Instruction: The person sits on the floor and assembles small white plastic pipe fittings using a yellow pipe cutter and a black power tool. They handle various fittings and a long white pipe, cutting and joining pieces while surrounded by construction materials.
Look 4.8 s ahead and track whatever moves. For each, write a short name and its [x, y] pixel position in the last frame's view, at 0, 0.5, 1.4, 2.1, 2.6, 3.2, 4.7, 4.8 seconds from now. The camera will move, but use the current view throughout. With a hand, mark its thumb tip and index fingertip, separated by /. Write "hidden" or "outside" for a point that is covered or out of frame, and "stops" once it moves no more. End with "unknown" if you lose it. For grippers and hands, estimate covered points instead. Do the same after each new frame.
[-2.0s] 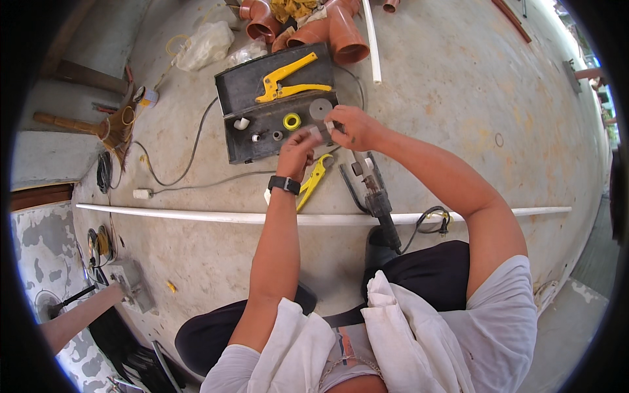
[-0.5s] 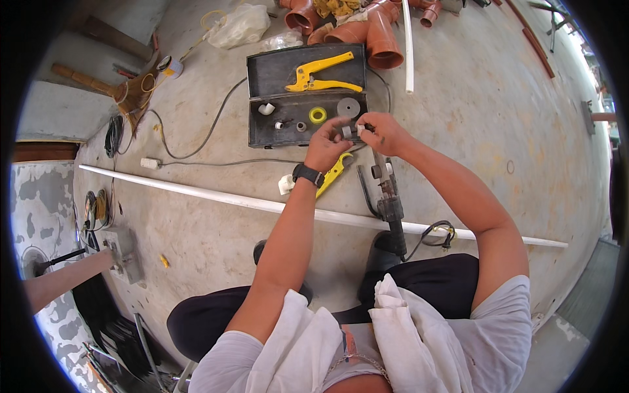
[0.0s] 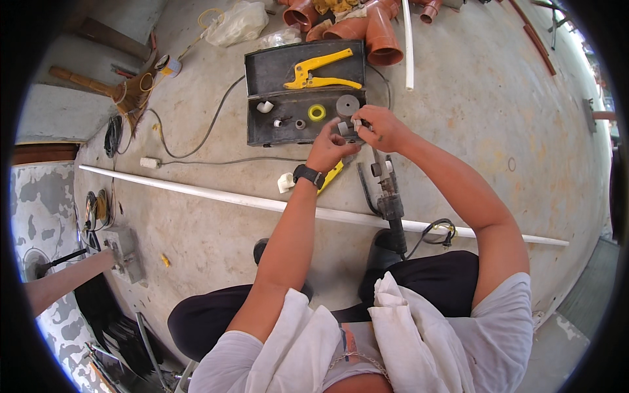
grey and white welding die pair: [348, 127] [346, 132] [339, 140] [315, 122] stops
left hand: [356, 135]/[350, 132] [349, 135]/[347, 128] [339, 124]/[341, 117] [335, 122]/[336, 119] [346, 137]/[339, 128] [350, 145]/[345, 131] [354, 114]/[350, 115] [359, 115]/[355, 115]
right hand: [361, 129]/[357, 120] [359, 130]/[362, 129] [375, 106]/[388, 117] [353, 118]/[348, 114] [355, 127]/[351, 122] [363, 133]/[358, 129] [362, 134]/[367, 125] [366, 140]/[370, 133]

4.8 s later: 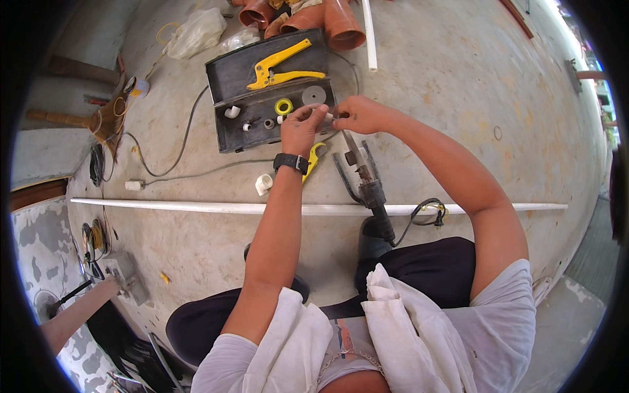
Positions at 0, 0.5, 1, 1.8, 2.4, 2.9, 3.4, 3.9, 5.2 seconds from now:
small whitish welding die: [329, 118] [350, 118] [346, 118] [357, 121] [346, 127] stops
small grey welding die: hidden hidden [336, 122] [325, 132] hidden hidden [333, 131] [335, 133] hidden
left hand: [323, 105]/[321, 106] [345, 110]/[340, 113] [334, 100]/[337, 122] [316, 117]/[327, 127] [330, 127]/[331, 129] [331, 124]/[331, 133] [336, 134]/[331, 128] [330, 124]/[334, 139] [337, 134]/[333, 131]
right hand: [335, 129]/[340, 122] [355, 126]/[358, 117] [357, 120]/[358, 109] [367, 128]/[368, 122] [359, 130]/[356, 124] [360, 128]/[358, 123] [357, 126]/[356, 122] [359, 130]/[358, 125] [362, 128]/[359, 124]

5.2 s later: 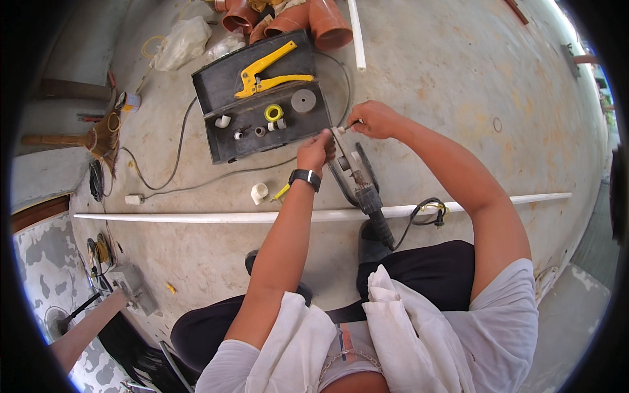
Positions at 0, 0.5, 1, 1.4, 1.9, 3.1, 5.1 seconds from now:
right hand: [356, 130]/[352, 126] [355, 129]/[352, 126] [354, 129]/[350, 126] [355, 129]/[350, 126] [355, 129]/[352, 126] [356, 120]/[351, 125] [345, 139]/[341, 135]

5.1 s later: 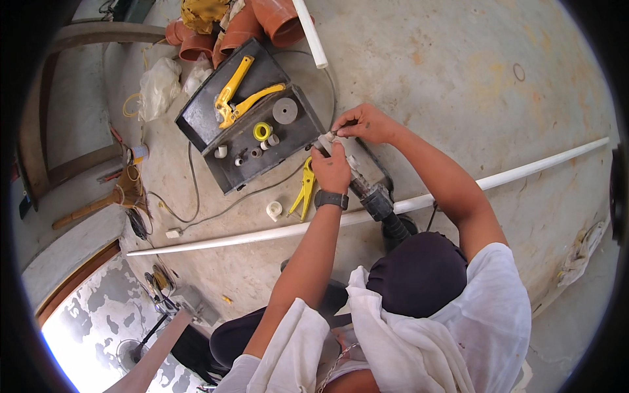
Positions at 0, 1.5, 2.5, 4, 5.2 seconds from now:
black hex key: [344, 127] hidden [345, 129] [368, 152] hidden
left hand: [335, 141]/[332, 140] [343, 143]/[328, 139] [341, 137]/[323, 136] [329, 159]/[343, 154] [365, 137]/[349, 147]
right hand: [342, 135]/[336, 131] [337, 129]/[348, 139] [346, 136]/[340, 127] [365, 160]/[360, 155] [380, 141]/[384, 147]

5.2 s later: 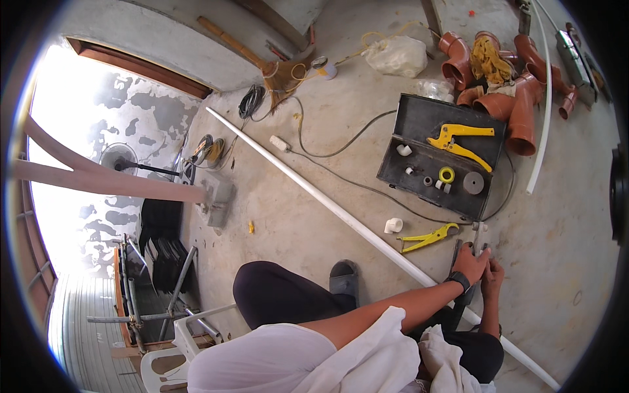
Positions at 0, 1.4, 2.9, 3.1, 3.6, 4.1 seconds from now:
black metal toolbox: [441, 155] [441, 155] [441, 155] [441, 155] [447, 154] [438, 169]
large golden-yellow pipe cutter: [456, 141] [456, 141] [451, 139] [447, 137] [418, 168] [419, 170]
left hand: [488, 249]/[468, 243] [486, 253]/[469, 246] [444, 243]/[441, 224] [437, 208]/[428, 194] [395, 101]/[384, 107] [365, 91]/[383, 108]
right hand: [486, 259]/[482, 265] [482, 267]/[486, 265] [476, 155]/[465, 121] [475, 155]/[468, 122] [439, 191]/[435, 171] [504, 177]/[514, 160]

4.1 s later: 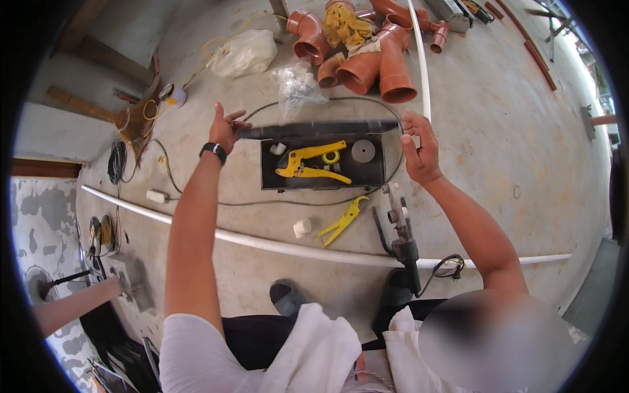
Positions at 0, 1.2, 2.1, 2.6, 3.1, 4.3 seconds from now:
black metal toolbox: [322, 152] [248, 142] [218, 102] stops
black pipe welding tool: [405, 248] [405, 248] [400, 233] [406, 247] [451, 200] [458, 167]
white power strip: [156, 196] [156, 196] [151, 200] hidden hidden [457, 225]
left hand: [220, 104]/[244, 114] [203, 166]/[204, 166] [162, 197]/[161, 204] unknown
right hand: [400, 134]/[404, 113] [288, 127]/[297, 110] [382, 241]/[389, 232] [400, 266]/[404, 254] [436, 211]/[441, 213] [481, 246]/[478, 246]

